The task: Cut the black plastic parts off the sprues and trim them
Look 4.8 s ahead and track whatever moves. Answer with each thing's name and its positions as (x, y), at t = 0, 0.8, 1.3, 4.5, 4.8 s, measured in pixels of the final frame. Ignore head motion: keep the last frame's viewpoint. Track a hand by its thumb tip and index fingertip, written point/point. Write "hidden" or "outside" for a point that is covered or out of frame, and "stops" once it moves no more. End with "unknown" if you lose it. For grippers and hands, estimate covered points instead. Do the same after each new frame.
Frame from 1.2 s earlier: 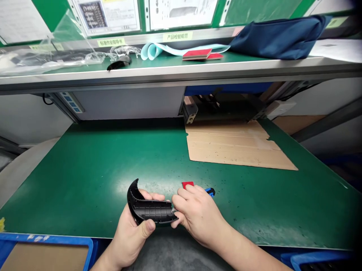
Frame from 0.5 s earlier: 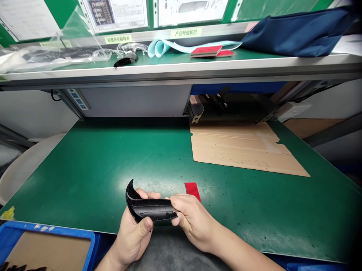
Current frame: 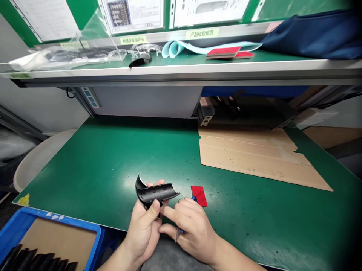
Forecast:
blue craft knife: (191, 202) (211, 197) hidden hidden hidden
pair of curved black plastic parts: (155, 193) (158, 198) (160, 201) (76, 258) (88, 245)
left hand: (157, 197)/(153, 182) (157, 202)/(151, 186) (159, 208)/(151, 190) (72, 260)/(76, 260) (84, 249)/(90, 239)
right hand: (163, 228)/(161, 211) (174, 214)/(178, 202) (178, 220)/(184, 218) unknown

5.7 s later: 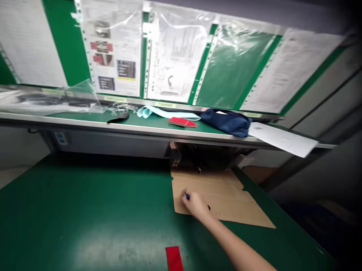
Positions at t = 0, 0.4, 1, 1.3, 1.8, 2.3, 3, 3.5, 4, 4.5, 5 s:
blue craft knife: (191, 199) (199, 185) (195, 256) (193, 248) stops
red sanding pad: (174, 258) (174, 258) (174, 258) (177, 264) outside outside (147, 255) (153, 261) outside stops
black sprue with molded parts: hidden (205, 170) (125, 232) outside outside outside outside outside outside outside (130, 235)
right hand: (180, 195)/(182, 197) (202, 168)/(200, 171) outside/(164, 259) outside/(177, 242) outside/(151, 261) outside (153, 269)/(145, 243) (162, 268)/(143, 263) (154, 266)/(149, 246) (145, 266)/(142, 268) (147, 238)/(149, 224)

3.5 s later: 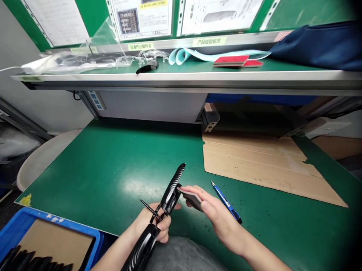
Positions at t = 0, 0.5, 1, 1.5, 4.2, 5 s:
red sanding pad: (191, 197) (185, 206) stops
black sprue with molded parts: (157, 216) (161, 240) (176, 227) (167, 178) hidden hidden
pair of curved black plastic parts: hidden hidden hidden hidden (166, 210) (171, 218)
left hand: (170, 206)/(181, 208) (167, 207)/(166, 186) (175, 200)/(171, 208) (156, 177)/(153, 186) (165, 195)/(176, 199) (167, 202)/(179, 197)
right hand: (201, 203)/(181, 196) (191, 201)/(185, 188) (181, 200)/(178, 200) (182, 183)/(183, 174) (185, 190)/(181, 181) (221, 205)/(222, 205)

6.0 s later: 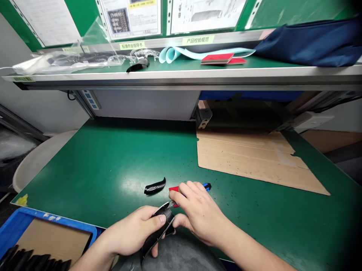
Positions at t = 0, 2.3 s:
blue craft knife: (204, 187) (207, 196)
pair of curved black plastic parts: (158, 228) (164, 219)
left hand: (167, 213)/(166, 233) (168, 206)/(175, 202)
right hand: (171, 226)/(172, 199) (169, 216)/(177, 210)

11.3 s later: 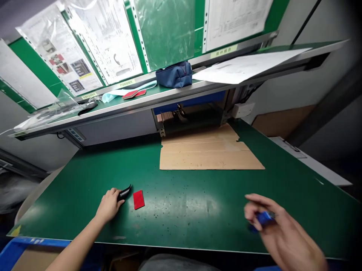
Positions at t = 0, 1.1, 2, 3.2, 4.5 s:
blue craft knife: (263, 219) (206, 196) (178, 202) (199, 189) (190, 196)
curved black plastic part: (124, 193) (159, 209) (152, 197) (153, 209) (155, 211)
curved black plastic part: hidden (124, 190) (124, 190) (158, 194) (160, 196)
left hand: (123, 198)/(122, 192) (171, 219)/(163, 203) (156, 200)/(153, 193) (152, 200)/(153, 192) (153, 200)/(152, 190)
right hand: (270, 206)/(244, 195) (177, 221)/(184, 216) (179, 197)/(178, 216) (174, 205)/(175, 201) (179, 206)/(180, 196)

